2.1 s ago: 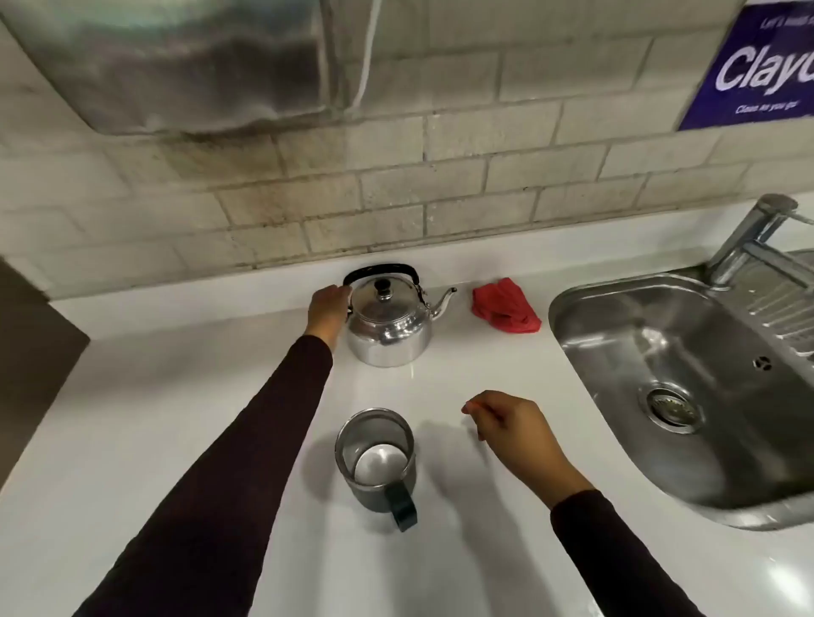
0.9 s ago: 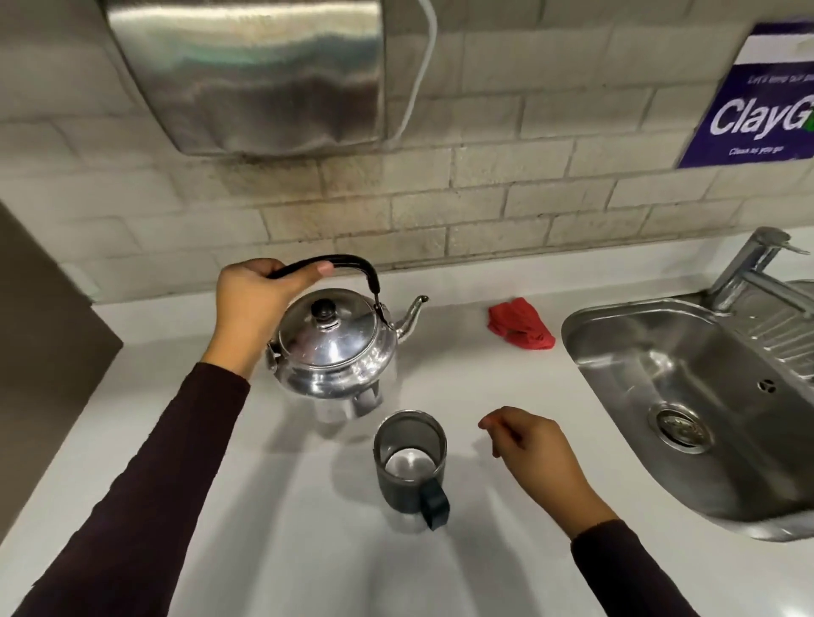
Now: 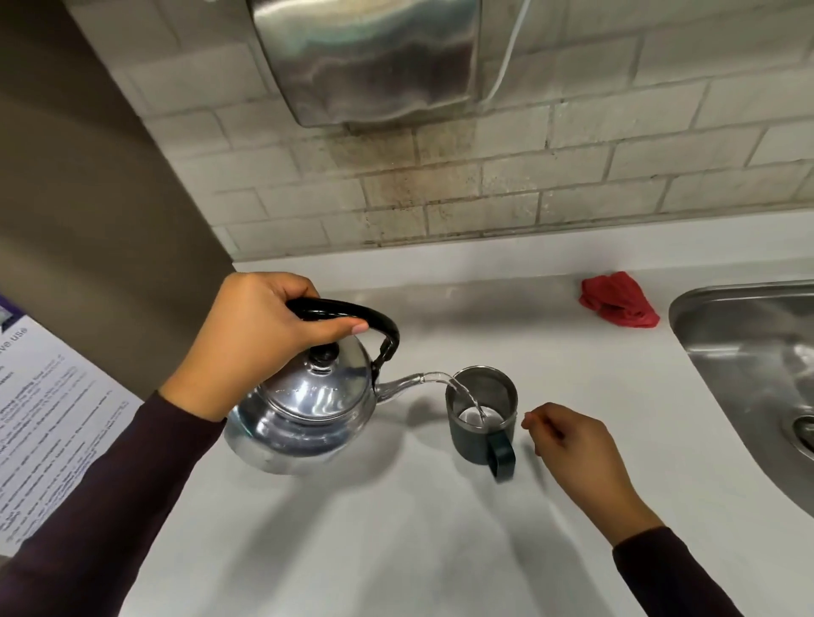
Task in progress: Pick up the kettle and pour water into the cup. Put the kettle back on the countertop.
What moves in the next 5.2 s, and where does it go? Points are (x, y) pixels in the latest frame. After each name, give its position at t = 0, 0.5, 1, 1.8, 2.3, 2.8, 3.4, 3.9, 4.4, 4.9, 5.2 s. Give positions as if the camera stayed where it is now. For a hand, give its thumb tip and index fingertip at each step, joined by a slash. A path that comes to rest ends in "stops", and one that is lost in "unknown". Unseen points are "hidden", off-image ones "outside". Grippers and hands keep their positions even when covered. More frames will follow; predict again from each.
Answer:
silver kettle with black handle: (305, 399) (286, 392) (277, 381) (265, 381) (267, 376) (265, 383) (315, 401) (427, 310) (493, 291) (501, 288) (496, 297)
left hand: (367, 322)/(327, 324) (361, 322)/(316, 321) (363, 315)/(315, 313) (362, 315)/(311, 310) (366, 311)/(315, 305) (357, 314)/(307, 311) (304, 322)/(269, 346) (434, 243)/(401, 263) (504, 235)/(486, 246) (488, 230)/(484, 228) (435, 298)/(438, 296)
right hand: (532, 419)/(528, 434) (539, 422)/(538, 439) (540, 424)/(537, 439) (536, 421)/(533, 432) (538, 419)/(534, 431) (538, 421)/(534, 434) (546, 427)/(543, 444) (561, 415)/(557, 430) (596, 406)/(587, 419) (600, 411)/(592, 423) (598, 429)/(591, 443)

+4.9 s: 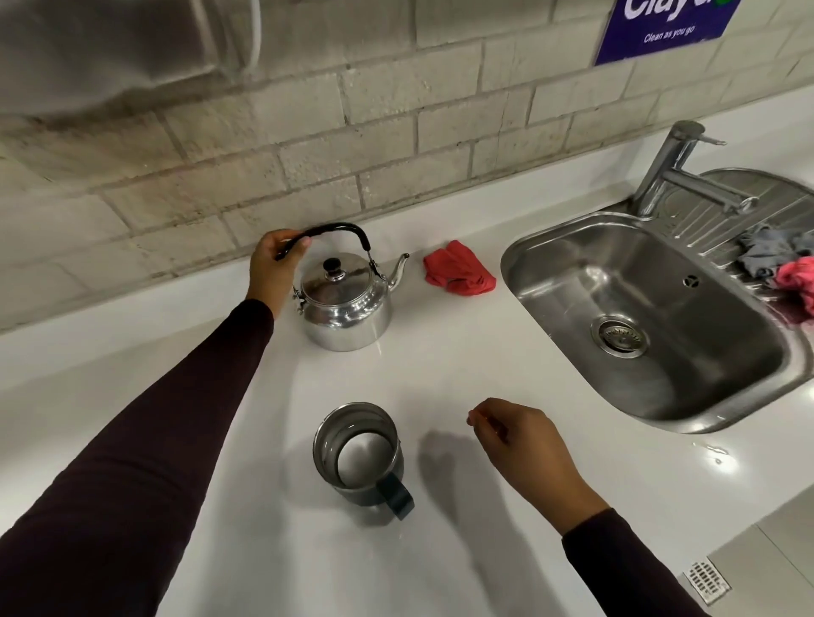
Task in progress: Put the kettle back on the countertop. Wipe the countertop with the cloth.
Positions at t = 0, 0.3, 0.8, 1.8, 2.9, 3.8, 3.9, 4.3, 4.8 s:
dark green steel mug: (359, 454) (359, 454) (359, 454) (359, 454) (341, 438) (193, 526) (206, 525) (272, 491) (321, 475)
red cloth: (458, 270) (458, 270) (458, 270) (452, 364) (435, 417) (418, 436) (414, 400) (363, 500) (452, 490)
left hand: (309, 238)/(304, 235) (271, 329)/(276, 323) (364, 348)/(382, 342) (362, 490)/(390, 479) (375, 460)/(369, 514) (233, 542)/outside (249, 543)/outside (307, 514)/(296, 578) (349, 496)/(338, 548)
right hand: (475, 414)/(471, 428) (478, 435)/(476, 451) (479, 352)/(483, 366) (480, 401)/(484, 399) (433, 446)/(416, 414) (430, 474)/(399, 447) (412, 433)/(396, 403) (384, 537)/(356, 533) (479, 516)/(446, 510)

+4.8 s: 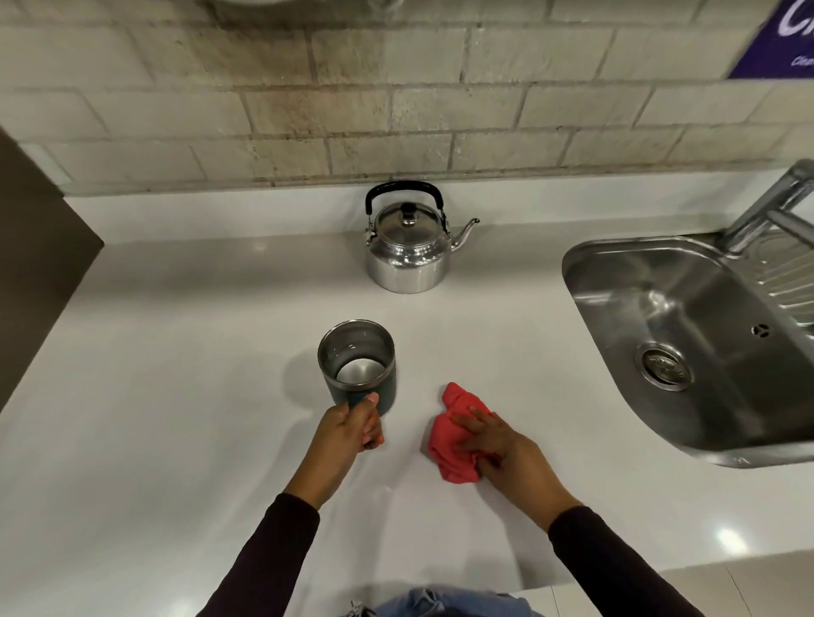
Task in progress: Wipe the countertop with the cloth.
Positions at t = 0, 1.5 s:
dark green steel mug: (359, 366) (376, 370)
red cloth: (459, 434) (522, 261)
left hand: (376, 393)/(358, 426) (479, 376)/(485, 412)
right hand: (479, 457)/(451, 441) (521, 280)/(511, 265)

